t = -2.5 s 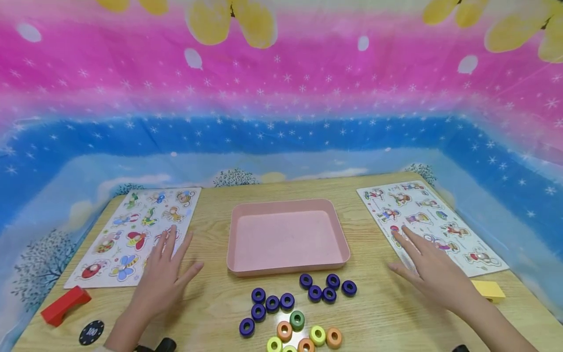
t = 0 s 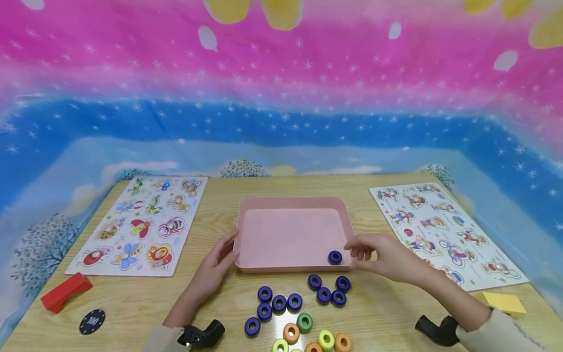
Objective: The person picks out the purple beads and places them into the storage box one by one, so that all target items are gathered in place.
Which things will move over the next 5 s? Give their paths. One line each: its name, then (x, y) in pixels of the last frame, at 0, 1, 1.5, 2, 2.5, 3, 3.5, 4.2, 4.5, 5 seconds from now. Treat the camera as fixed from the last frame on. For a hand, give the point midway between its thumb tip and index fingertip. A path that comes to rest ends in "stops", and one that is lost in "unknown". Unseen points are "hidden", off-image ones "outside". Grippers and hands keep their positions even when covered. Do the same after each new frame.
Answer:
purple ring bead: (343, 284) (347, 286) (332, 251) (320, 256) stops
purple ring bead: (339, 298) (339, 298) (339, 298) (339, 298) (339, 298) (339, 298) (339, 301) (310, 253) (304, 254) (303, 258)
right hand: (350, 258) (347, 287) (335, 254) (323, 256) (324, 255) (343, 290) (337, 302) (311, 254) stops

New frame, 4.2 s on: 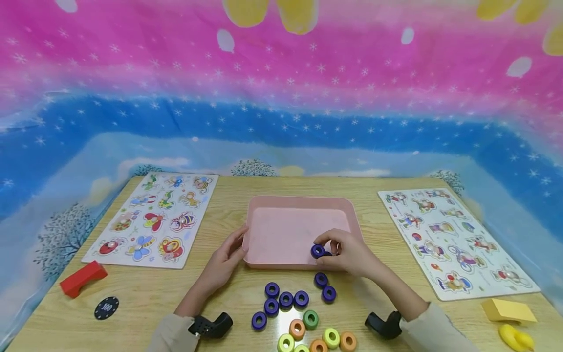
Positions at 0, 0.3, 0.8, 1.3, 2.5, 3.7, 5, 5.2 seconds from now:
purple ring bead: (329, 294) (329, 294) (329, 294) (329, 294) (305, 249) (296, 256) stops
purple ring bead: (321, 281) (321, 281) (321, 281) (321, 281) (321, 281) (321, 281) (304, 262) (292, 250)
right hand: (318, 253) (312, 253) (316, 252) (337, 286) (306, 251) (330, 273) (306, 263) (294, 250)

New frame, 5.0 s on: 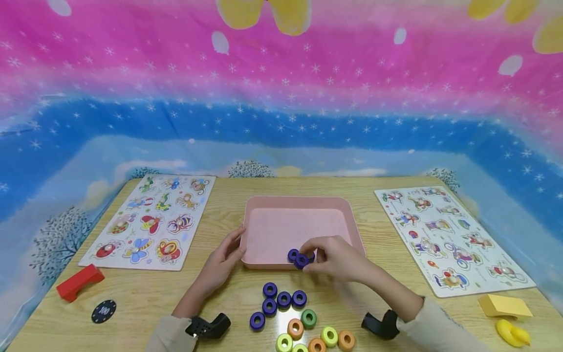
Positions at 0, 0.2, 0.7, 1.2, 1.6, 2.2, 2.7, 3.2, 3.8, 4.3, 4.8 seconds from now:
purple ring bead: (301, 261) (289, 250) (280, 255) stops
purple ring bead: (299, 298) (299, 298) (299, 298) (299, 298) (299, 298) (295, 275) (268, 251) stops
purple ring bead: (284, 300) (284, 300) (284, 300) (284, 300) (284, 300) (284, 300) (284, 300) (284, 300) (284, 300) (285, 296) (259, 244)
right hand: (303, 263) (291, 250) (281, 253) (300, 271) (304, 294) (297, 276) (269, 251) (269, 251) (290, 291) (288, 295) (261, 246)

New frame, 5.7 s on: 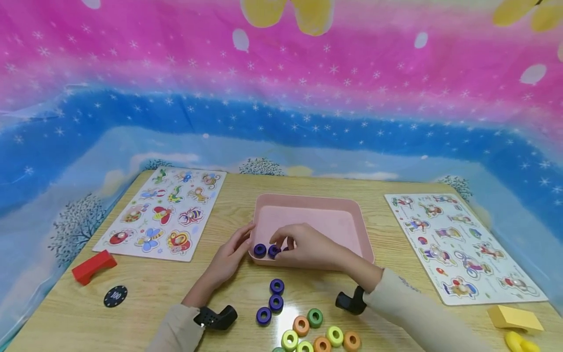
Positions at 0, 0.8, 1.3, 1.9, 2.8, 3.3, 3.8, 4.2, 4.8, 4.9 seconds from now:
purple ring bead: (277, 286) (285, 291) (330, 250) (337, 242) stops
purple ring bead: (276, 303) (276, 303) (276, 303) (276, 303) (276, 303) (282, 298) (318, 233) (320, 239) stops
right hand: (275, 252) (285, 294) (327, 251) (335, 241) (284, 300) (282, 299) (316, 233) (318, 238) (285, 273) (278, 288)

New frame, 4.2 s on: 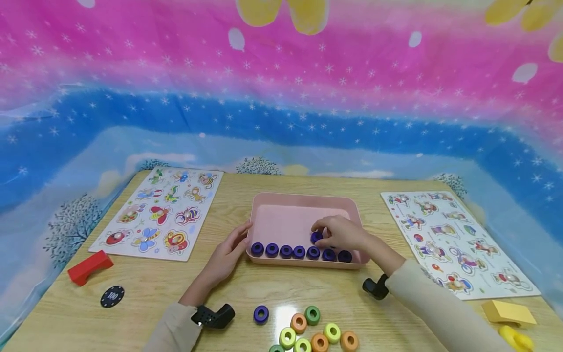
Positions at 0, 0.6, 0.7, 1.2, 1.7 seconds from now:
right hand: (315, 237) (282, 271) (275, 286) (264, 310) (269, 311)

